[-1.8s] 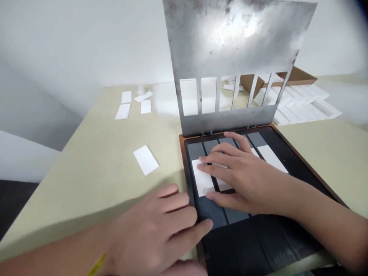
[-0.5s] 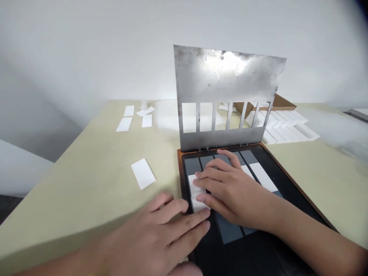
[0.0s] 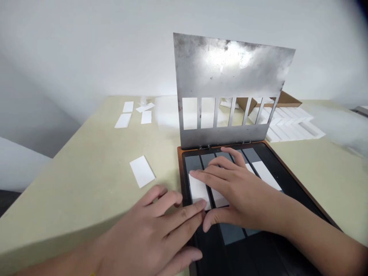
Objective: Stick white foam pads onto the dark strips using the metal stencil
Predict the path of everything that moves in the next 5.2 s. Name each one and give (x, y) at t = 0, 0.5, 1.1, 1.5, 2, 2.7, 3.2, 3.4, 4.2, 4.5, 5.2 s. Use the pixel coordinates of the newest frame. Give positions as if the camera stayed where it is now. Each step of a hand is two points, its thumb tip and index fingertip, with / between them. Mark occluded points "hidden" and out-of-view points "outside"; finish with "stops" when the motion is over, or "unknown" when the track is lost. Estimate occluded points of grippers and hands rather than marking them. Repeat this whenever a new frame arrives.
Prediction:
dark translucent film strip: (199, 188) (199, 188) (198, 189) (199, 188) (199, 189) (200, 188) (199, 189) (200, 190) (201, 196) stops
left hand: (204, 250)/(205, 221) (199, 245)/(199, 216) (207, 265)/(212, 221) (205, 257)/(211, 214) (196, 234)/(196, 200) (205, 251)/(211, 212) (187, 221)/(195, 200) (202, 254)/(209, 222) (206, 271)/(207, 245) (206, 275)/(206, 244) outside/(205, 245)
right hand: (202, 235)/(193, 175) (200, 214)/(193, 176) (201, 193)/(194, 179) (205, 186)/(195, 184) (199, 216)/(195, 183) (200, 187)/(197, 185) (197, 204)/(196, 186) (198, 193)/(198, 187) (204, 214)/(196, 184) (204, 209)/(195, 181) (204, 210)/(196, 185)

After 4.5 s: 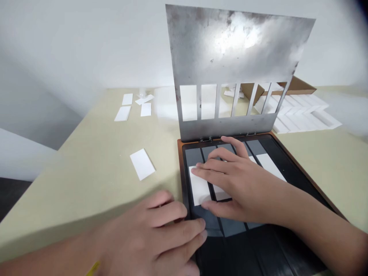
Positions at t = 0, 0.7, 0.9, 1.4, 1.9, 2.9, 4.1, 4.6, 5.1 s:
left hand: (205, 265)/(205, 236) (203, 270)/(204, 236) (202, 269)/(203, 235) (192, 229)/(204, 212) (195, 247)/(205, 223) (190, 211)/(197, 191) (200, 228)/(207, 200) (200, 232)/(205, 201) (202, 231)/(204, 199)
right hand: (203, 202)/(195, 174) (204, 203)/(196, 177) (205, 202)/(197, 179) (201, 228)/(197, 178) (203, 191)/(198, 181) (195, 201)/(199, 180) (201, 169)/(194, 165) (207, 174)/(199, 179) (208, 178)/(198, 179)

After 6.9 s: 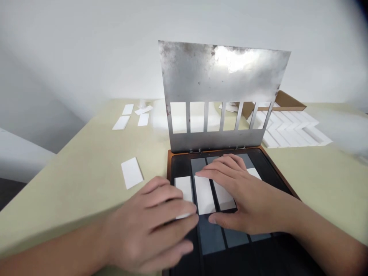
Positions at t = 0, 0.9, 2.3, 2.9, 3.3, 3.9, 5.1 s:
left hand: (188, 238)/(198, 222) outside/(205, 249) outside/(206, 245) outside/(207, 246) outside/(207, 246) outside/(205, 244) outside/(207, 255)
right hand: (212, 220)/(198, 183) (214, 213)/(199, 181) (214, 211)/(199, 181) (214, 211)/(202, 187) (213, 210)/(202, 187) (213, 228)/(200, 187) (212, 211)/(202, 190)

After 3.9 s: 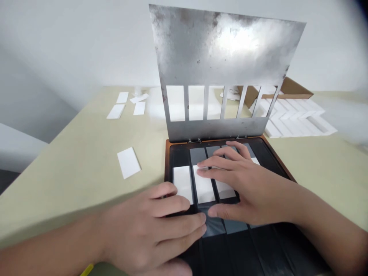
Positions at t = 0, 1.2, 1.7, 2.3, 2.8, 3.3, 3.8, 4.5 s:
dark translucent film strip: (204, 187) (204, 187) (205, 183) stops
left hand: (196, 270)/(204, 231) outside/(205, 241) (193, 269)/(203, 219) outside/(212, 222) (198, 249)/(210, 204) (188, 220)/(204, 199) (188, 216)/(205, 186) (199, 273)/(215, 218)
right hand: (212, 216)/(199, 177) (211, 200)/(201, 179) (212, 239)/(202, 181) (207, 191)/(201, 179) (215, 177)/(197, 170) (201, 211)/(198, 173) (206, 188)/(196, 173) (203, 182)/(197, 174)

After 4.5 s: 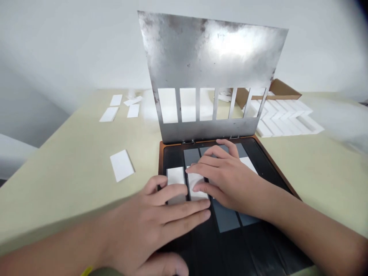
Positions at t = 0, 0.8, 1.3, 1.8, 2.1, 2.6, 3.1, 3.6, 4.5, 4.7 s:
left hand: (191, 274)/(208, 218) (178, 236)/(197, 200) (184, 229)/(201, 199) (189, 249)/(201, 200) (188, 244)/(201, 199) (188, 237)/(201, 199) (189, 236)/(200, 200) (189, 235)/(201, 200) (211, 201)/(201, 203) (205, 231)/(212, 224)
right hand: (196, 183)/(191, 175) (194, 196)/(190, 175) (200, 178)/(188, 175) (199, 176)/(193, 168) (202, 172)/(192, 167) (202, 177)/(196, 180) (201, 178)/(194, 179) (201, 178)/(195, 181) (230, 162)/(221, 148) (227, 180)/(218, 158)

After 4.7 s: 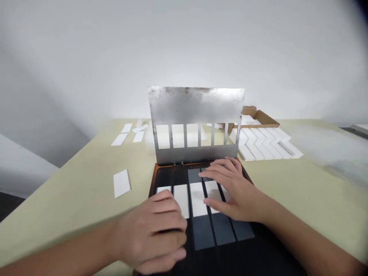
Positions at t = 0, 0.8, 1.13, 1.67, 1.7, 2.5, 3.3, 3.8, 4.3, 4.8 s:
left hand: (181, 245)/(188, 239) (188, 269)/(201, 244) (189, 269)/(201, 242) (191, 267)/(200, 242) (191, 268)/(200, 242) (190, 272)/(199, 242) (192, 268)/(200, 241) (191, 273)/(200, 243) stops
right hand: (207, 200)/(201, 179) (206, 216)/(198, 188) (206, 216)/(199, 189) stops

